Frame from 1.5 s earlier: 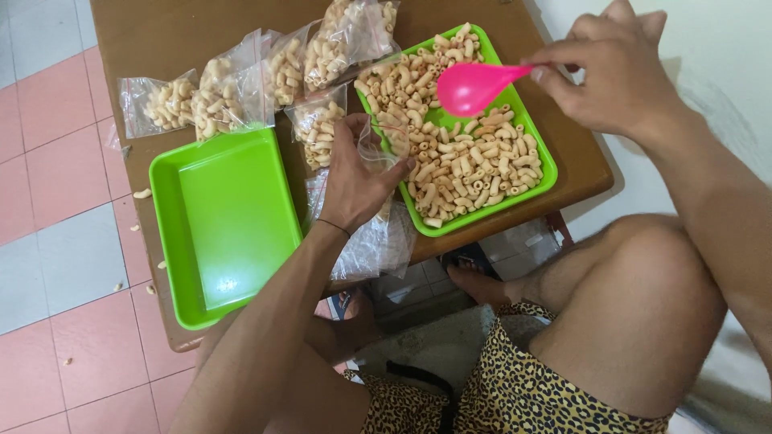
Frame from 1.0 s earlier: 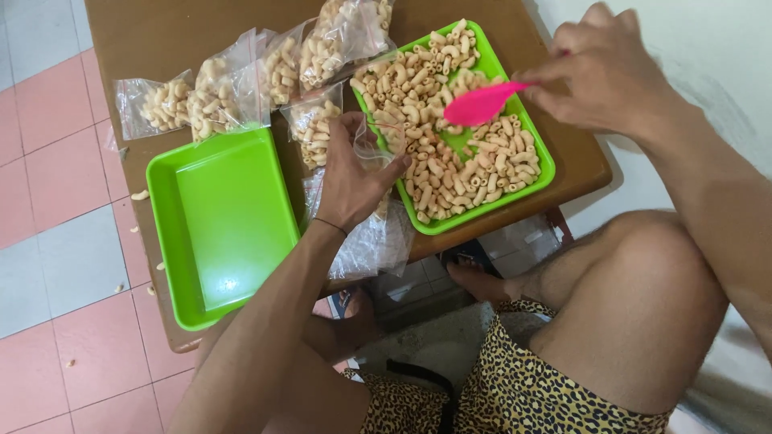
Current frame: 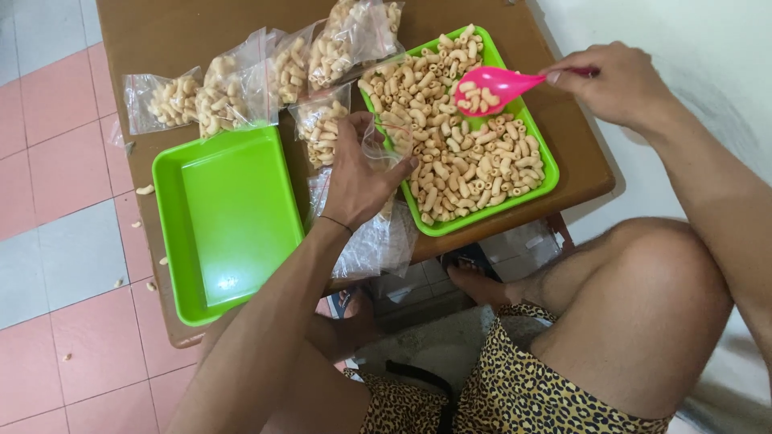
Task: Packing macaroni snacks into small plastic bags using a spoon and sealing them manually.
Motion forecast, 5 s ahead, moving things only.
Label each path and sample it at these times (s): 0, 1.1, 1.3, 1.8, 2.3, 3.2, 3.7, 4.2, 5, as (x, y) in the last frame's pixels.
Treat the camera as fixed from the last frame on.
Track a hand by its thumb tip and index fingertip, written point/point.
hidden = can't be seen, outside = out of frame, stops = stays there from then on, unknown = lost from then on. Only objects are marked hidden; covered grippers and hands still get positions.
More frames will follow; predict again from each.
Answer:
pink plastic spoon: (504, 86) (466, 58) (442, 71) (485, 128) (479, 130) (482, 124) (510, 46) (495, 84) (429, 99)
right hand: (547, 76)/(543, 74) (527, 62)/(522, 46) (494, 84)/(494, 64) (534, 81)/(526, 105) (521, 62)/(539, 99) (533, 126)/(531, 118) (554, 56)/(553, 40) (540, 81)/(532, 77) (490, 101)/(489, 88)

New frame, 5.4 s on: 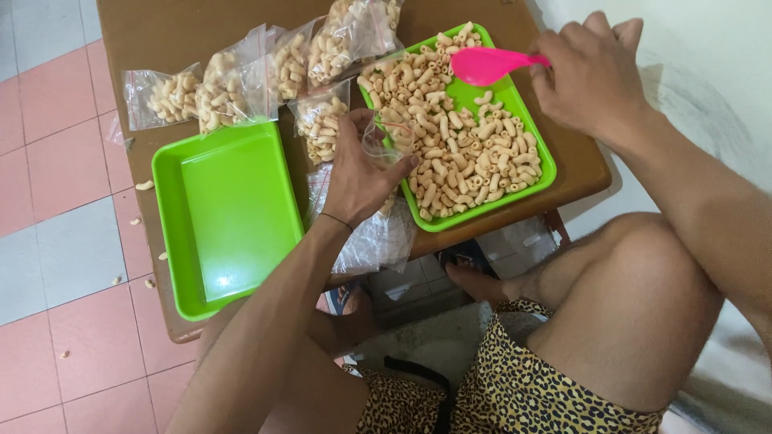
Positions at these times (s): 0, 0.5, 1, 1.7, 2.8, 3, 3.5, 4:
pink plastic spoon: (497, 64) (493, 98) (491, 62) (498, 73) (501, 87) (487, 60) (468, 41) (482, 99)
right hand: (535, 65)/(537, 54) (534, 81)/(528, 88) (546, 52)/(541, 57) (537, 70)/(537, 68) (544, 74)/(540, 78) (544, 54)/(540, 55) (528, 50)/(525, 40) (517, 92)/(515, 91)

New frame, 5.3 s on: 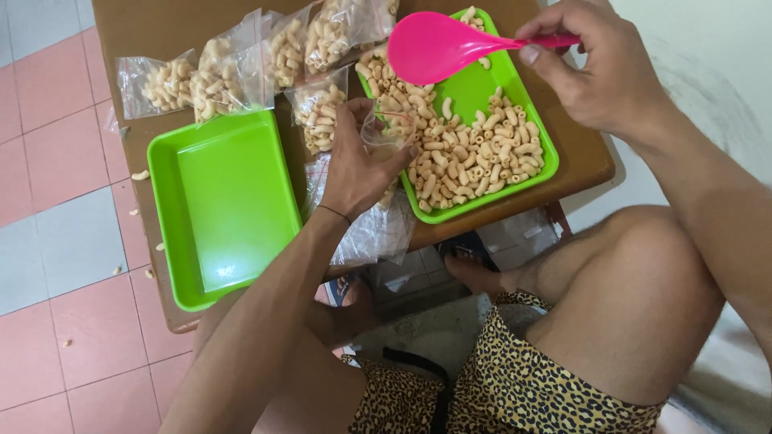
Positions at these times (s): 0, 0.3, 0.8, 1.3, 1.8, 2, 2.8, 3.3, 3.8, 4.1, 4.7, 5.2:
pink plastic spoon: (461, 46) (506, 61) (494, 97) (486, 59) (492, 43) (504, 60) (485, 97) (486, 92) (452, 51) (491, 38) (491, 96) (492, 65)
right hand: (525, 51)/(524, 37) (545, 58)/(547, 53) (530, 82)/(529, 85) (538, 53)/(536, 50) (542, 41)/(545, 36) (536, 65)/(538, 60) (516, 88)/(518, 88) (522, 80)/(522, 82) (516, 60)/(515, 44) (543, 43)/(543, 31) (529, 84)/(530, 83) (541, 60)/(539, 59)

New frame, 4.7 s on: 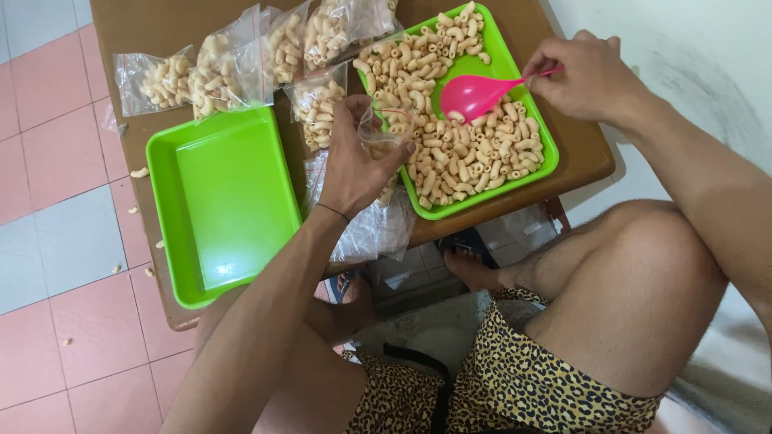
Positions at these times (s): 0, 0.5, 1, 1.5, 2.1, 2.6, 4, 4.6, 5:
pink plastic spoon: (490, 92) (490, 61) (489, 41) (487, 99) (501, 87) (437, 69) (405, 65) (458, 27) (495, 37)
small clear zip bag: (385, 130) (385, 129) (385, 131) (385, 131) (387, 131) (388, 132) (343, 129) (348, 131) (358, 134)
left hand: (411, 144)/(370, 106) (413, 141)/(370, 107) (412, 144)/(369, 107) (412, 145)/(371, 107) (412, 145)/(372, 107) (415, 147)/(374, 108) (345, 130)/(314, 93) (350, 131)/(319, 93) (376, 134)/(337, 102)
right hand: (528, 80)/(528, 79) (540, 56)/(538, 55) (540, 40)/(543, 33) (527, 83)/(528, 84) (543, 71)/(542, 74) (495, 70)/(500, 58) (454, 66)/(426, 48) (515, 20)/(482, 17) (536, 43)/(521, 28)

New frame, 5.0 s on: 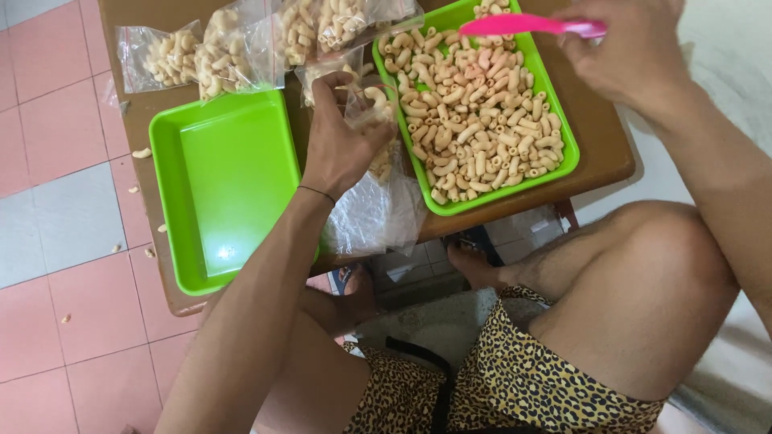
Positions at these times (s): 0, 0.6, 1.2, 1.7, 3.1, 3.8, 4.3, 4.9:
pink plastic spoon: (521, 24) (519, 47) (538, 21) (439, 65) (510, 63) (463, 57) (516, 22) (512, 43)
small clear zip bag: (373, 122) (393, 121) stops
left hand: (392, 123)/(352, 87) (404, 135)/(378, 103) (418, 142)/(390, 106) (416, 137)/(380, 102) stops
right hand: (564, 33)/(549, 16) (550, 45)/(550, 43) (582, 18)/(579, 24) (497, 78)/(482, 52) (551, 49)/(540, 53) (531, 47)/(515, 39) (553, 24)/(544, 8) (553, 32)/(543, 42)

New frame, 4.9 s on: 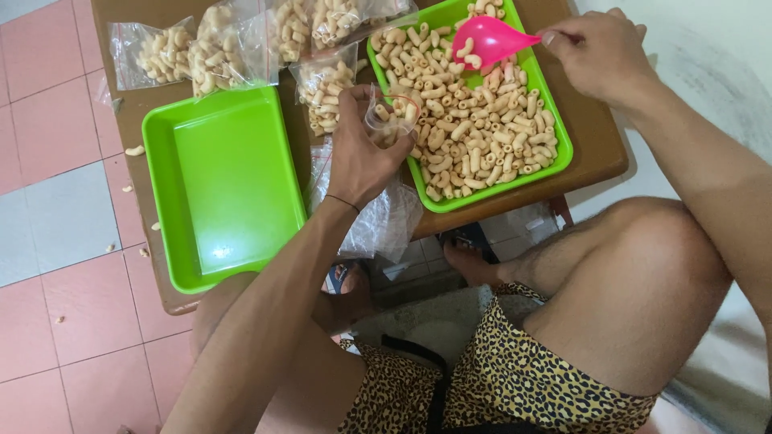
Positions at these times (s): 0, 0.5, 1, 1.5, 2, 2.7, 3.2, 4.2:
pink plastic spoon: (507, 41) (469, 29) (499, 10) (485, 50) (510, 36) (439, 54) (499, 40) (509, 39)
right hand: (547, 30)/(538, 39) (527, 34)/(515, 22) (541, 15)/(533, 5) (517, 47)/(514, 47) (548, 31)/(542, 30) (504, 54)/(489, 34) (537, 39)/(532, 31) (554, 30)/(548, 28)

